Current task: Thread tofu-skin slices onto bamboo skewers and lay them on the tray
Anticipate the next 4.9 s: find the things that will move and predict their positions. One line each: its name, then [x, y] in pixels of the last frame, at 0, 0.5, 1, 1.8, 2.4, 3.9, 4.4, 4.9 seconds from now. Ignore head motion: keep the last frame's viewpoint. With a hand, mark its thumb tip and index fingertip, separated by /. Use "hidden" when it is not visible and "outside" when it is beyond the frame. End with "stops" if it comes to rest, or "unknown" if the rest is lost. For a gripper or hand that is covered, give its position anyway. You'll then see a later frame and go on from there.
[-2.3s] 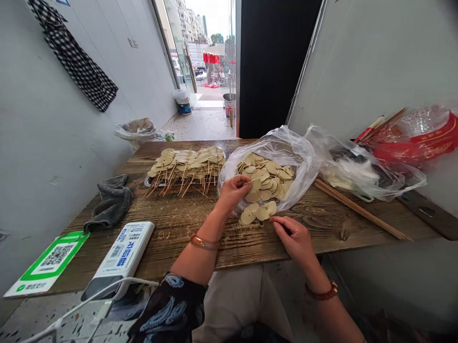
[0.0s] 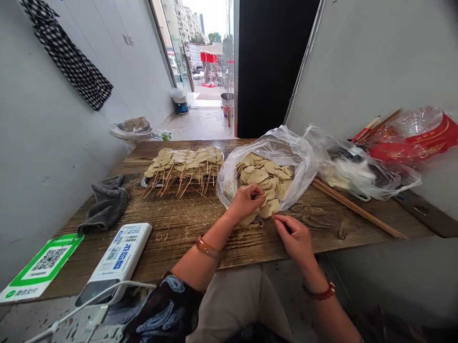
bamboo skewer with tofu-skin slices: [271, 213] [273, 213] [272, 213] [270, 212] [284, 205] [268, 216] stops
oval tofu-skin slice: [262, 199] [264, 198] [269, 197] [266, 197] [282, 194] hidden hidden hidden
left hand: [265, 199]/[263, 198] [271, 202]/[266, 198] [271, 196]/[272, 196] [272, 197]/[272, 197] [252, 187]/[254, 186] [248, 183]/[246, 181] [247, 182]/[245, 181] [249, 185]/[249, 184]
right hand: [277, 221]/[271, 219] [281, 221]/[274, 217] [280, 222]/[274, 218] [279, 220]/[272, 218] [288, 218]/[282, 213] [276, 225]/[269, 222] stops

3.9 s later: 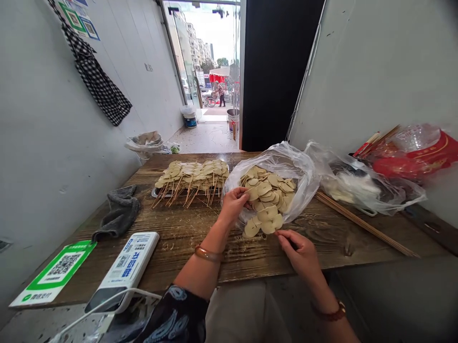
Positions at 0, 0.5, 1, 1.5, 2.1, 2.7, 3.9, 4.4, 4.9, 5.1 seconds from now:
oval tofu-skin slice: [253, 193] [254, 192] [256, 199] [255, 196] [258, 197] [260, 202] [264, 198] [263, 201] [264, 200] [269, 201]
left hand: [253, 195]/[251, 193] [252, 193]/[250, 193] [254, 197]/[254, 195] [254, 195]/[251, 193] [257, 195]/[254, 196] [259, 200]/[256, 199] [264, 200]/[263, 200] [265, 204]/[262, 206] [261, 195]/[266, 200] [268, 202]/[273, 204]

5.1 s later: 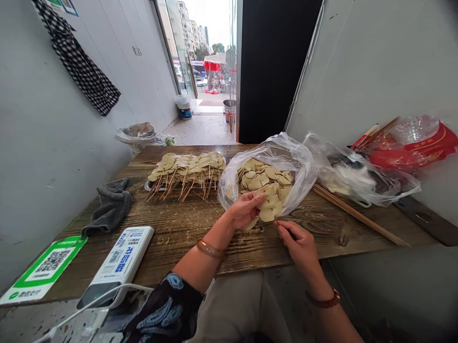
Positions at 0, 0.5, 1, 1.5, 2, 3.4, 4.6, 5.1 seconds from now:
bamboo skewer with tofu-skin slices: [271, 216] [267, 214] [270, 216] [293, 205] [291, 205] [265, 218] stops
oval tofu-skin slice: [266, 194] [260, 193] [264, 195] [292, 188] [290, 188] hidden hidden hidden
left hand: [264, 195]/[270, 197] [263, 194]/[266, 190] [270, 198]/[272, 197] [256, 196]/[259, 194] [255, 201]/[259, 197] [244, 182]/[239, 180] [245, 184]/[241, 184] [250, 185]/[245, 186]
right hand: [279, 228]/[273, 224] [277, 226]/[270, 223] [279, 226]/[273, 223] [295, 223]/[291, 216] [294, 223]/[288, 217] [276, 231]/[268, 229] stops

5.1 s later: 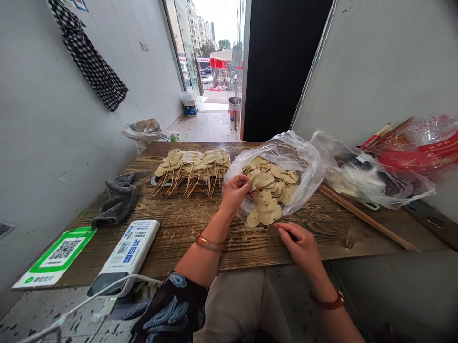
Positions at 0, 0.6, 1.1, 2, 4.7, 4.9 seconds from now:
bamboo skewer with tofu-skin slices: [270, 215] [271, 215] [272, 215] [270, 215] [203, 165] [206, 167]
oval tofu-skin slice: [253, 184] [259, 187] [261, 190] [260, 188] hidden hidden
left hand: [256, 183]/[250, 183] [261, 189]/[256, 187] [263, 189]/[261, 188] [262, 189]/[261, 190] unknown
right hand: [281, 230]/[274, 227] [282, 228]/[275, 226] [283, 228]/[276, 227] [281, 229]/[274, 228] [208, 169]/[210, 170] [247, 173]/[249, 175]

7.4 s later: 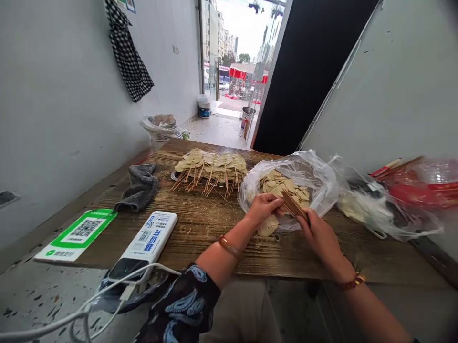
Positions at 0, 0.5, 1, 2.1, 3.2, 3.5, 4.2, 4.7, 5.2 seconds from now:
bundle of bamboo skewers: [313, 227] [371, 241] [383, 241] [378, 241] stops
single bare bamboo skewer: hidden hidden hidden [355, 240] [360, 234] [369, 221] [305, 249] [311, 254] [315, 251]
a few loose bamboo skewers: hidden [292, 199] [294, 214] [349, 234] stops
left hand: [286, 200]/[283, 205] [268, 183]/[265, 186] [279, 191]/[277, 194] [286, 195]/[284, 198] [285, 195]/[282, 198] [277, 190]/[275, 192] [270, 185]/[271, 182] [263, 177]/[257, 178] [286, 201]/[284, 196]
right hand: [299, 218]/[300, 214] [356, 234]/[354, 226] [351, 217]/[344, 208] [357, 238]/[352, 237] [358, 233]/[353, 229] [370, 227]/[360, 217] [308, 221]/[301, 221] [315, 224]/[306, 224] [322, 224]/[312, 224]

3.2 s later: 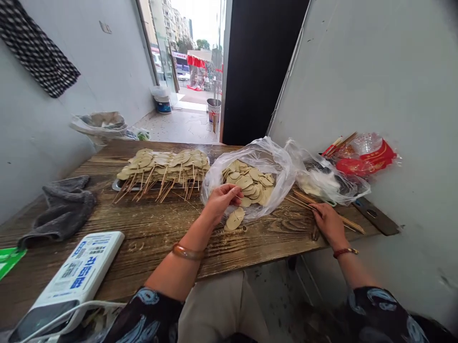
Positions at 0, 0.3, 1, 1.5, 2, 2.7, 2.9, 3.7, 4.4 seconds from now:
single bare bamboo skewer: [315, 210] [318, 198] [267, 237] [272, 240] [275, 237] [274, 235] [273, 236] [270, 240] [268, 243]
left hand: [242, 188]/[241, 192] [235, 185]/[235, 187] [231, 180]/[233, 177] [225, 173]/[219, 175] [249, 194]/[247, 189] [245, 197]/[244, 193] [247, 198]/[248, 195] [240, 199]/[243, 197] [242, 210]/[244, 206]
right hand: [313, 209]/[310, 206] [318, 203]/[311, 196] [268, 210]/[263, 211] [274, 211]/[267, 213] [279, 210]/[272, 211] [280, 210]/[272, 211] [278, 210]/[272, 210] [272, 212]/[267, 212] [270, 213]/[266, 213]

